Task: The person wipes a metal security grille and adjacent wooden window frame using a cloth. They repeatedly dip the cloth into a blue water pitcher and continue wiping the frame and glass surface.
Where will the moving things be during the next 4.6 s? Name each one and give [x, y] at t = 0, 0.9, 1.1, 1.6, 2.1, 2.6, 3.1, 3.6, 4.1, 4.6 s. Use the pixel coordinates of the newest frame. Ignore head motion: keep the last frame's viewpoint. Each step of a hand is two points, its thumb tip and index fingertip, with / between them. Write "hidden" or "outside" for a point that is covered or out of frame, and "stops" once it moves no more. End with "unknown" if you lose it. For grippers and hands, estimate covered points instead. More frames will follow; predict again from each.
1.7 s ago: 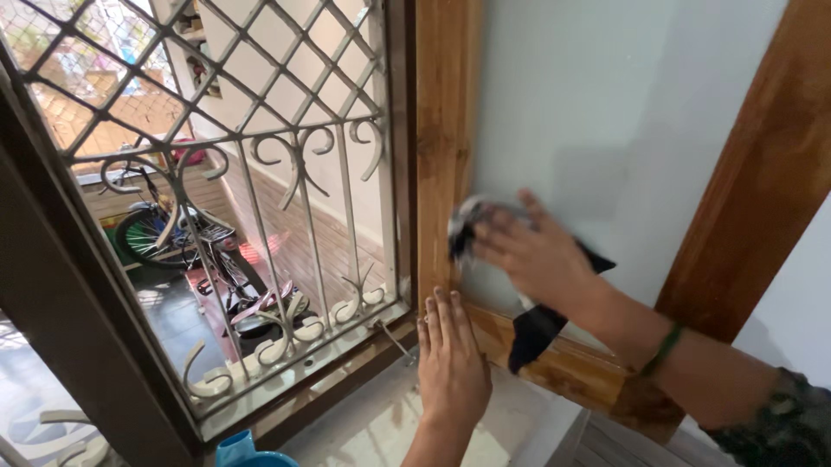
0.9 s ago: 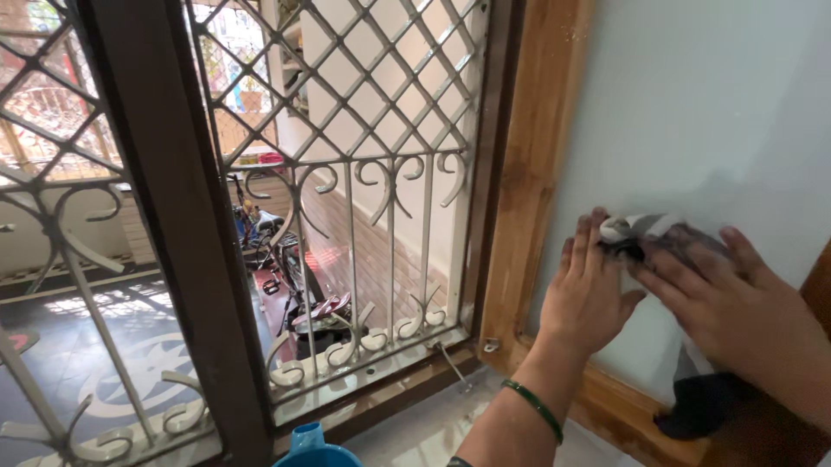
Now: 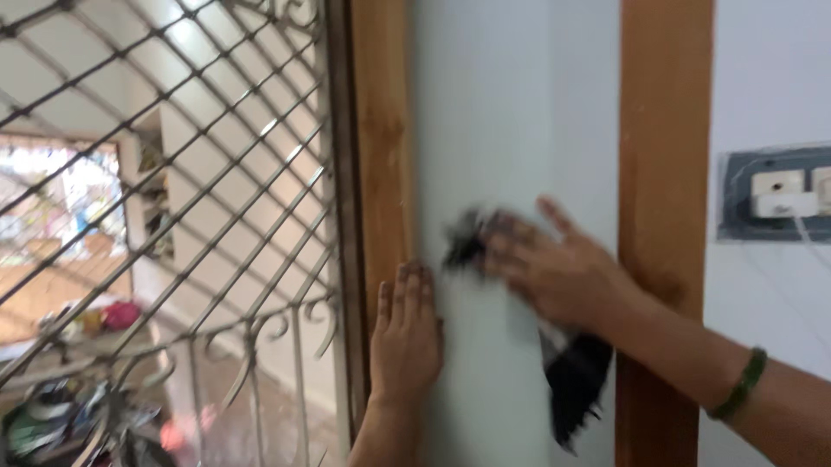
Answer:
black and grey fringed cloth: [532, 298] [432, 205] [413, 212] [506, 184] [550, 208] [625, 178] [568, 22] [533, 189] [546, 226] [555, 177]
left hand: [435, 320]/[421, 273] [413, 305]/[407, 262] [417, 309]/[410, 290] [414, 304]/[405, 257] [407, 305]/[398, 258] [498, 239]/[461, 193] [536, 194]/[503, 130] [460, 204]/[431, 149] [451, 208]/[431, 156] [460, 201]/[446, 154]
right hand: [511, 285]/[484, 255] [429, 188]/[383, 152] [411, 202]/[378, 172] [484, 152]/[470, 103] [544, 194]/[488, 171] [601, 135]/[567, 119] outside [503, 188]/[491, 116] [503, 237]/[497, 162] [506, 137]/[535, 65]

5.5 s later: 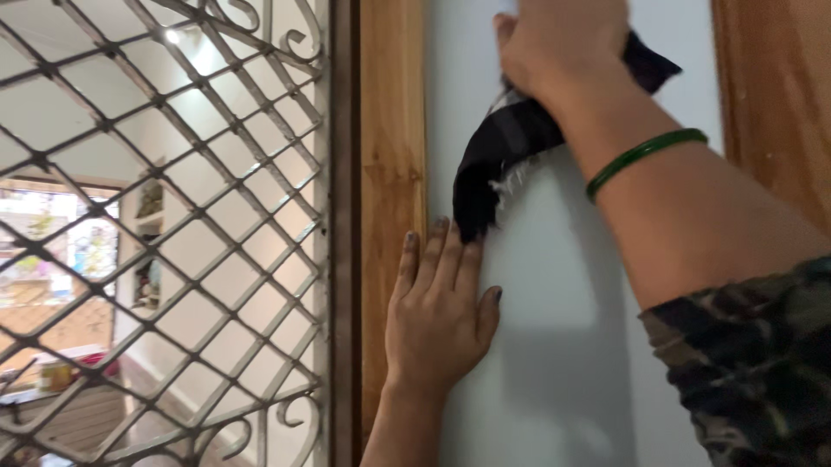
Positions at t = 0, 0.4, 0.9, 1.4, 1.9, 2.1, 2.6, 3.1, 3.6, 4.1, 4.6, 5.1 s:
black and grey fringed cloth: [539, 110] [456, 226] [449, 354] outside outside outside outside outside outside outside outside outside
left hand: [492, 286]/[471, 236] [476, 354]/[469, 335] outside outside/[394, 428] outside/[451, 436] outside/[458, 435] outside outside outside outside outside outside
right hand: [505, 22]/[531, 17] [435, 169]/[429, 121] [436, 310]/[427, 254] outside/[436, 440] outside/[580, 399] outside/[494, 413] outside outside outside outside outside outside

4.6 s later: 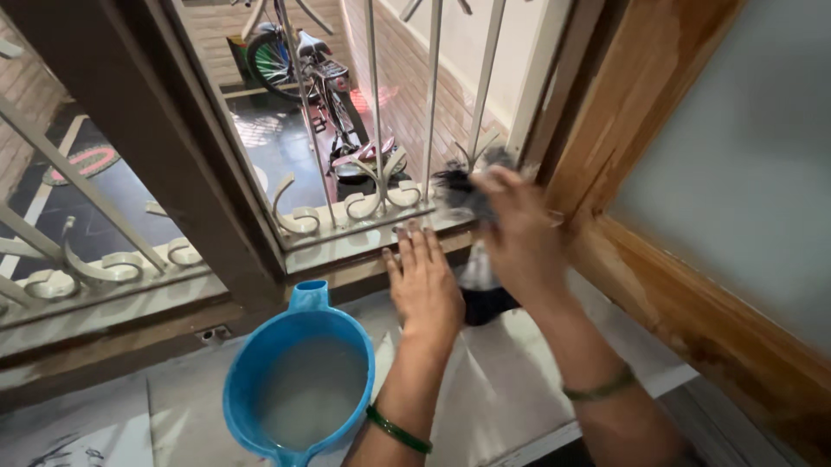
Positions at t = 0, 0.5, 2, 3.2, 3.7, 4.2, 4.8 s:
black and grey fringed cloth: [478, 233] [473, 249] [217, 204] [395, 267] [414, 270] [421, 320] [396, 344]
left hand: [443, 277]/[425, 228] [439, 280]/[419, 234] [230, 258]/[173, 201] [463, 310]/[444, 262] [459, 338]/[448, 281] [424, 392]/[388, 326] [294, 445]/[302, 429]
right hand: [491, 230]/[481, 187] [477, 254]/[465, 229] [240, 224]/[206, 218] [416, 288]/[404, 264] [433, 292]/[424, 270] [439, 332]/[433, 281] [382, 386]/[367, 338]

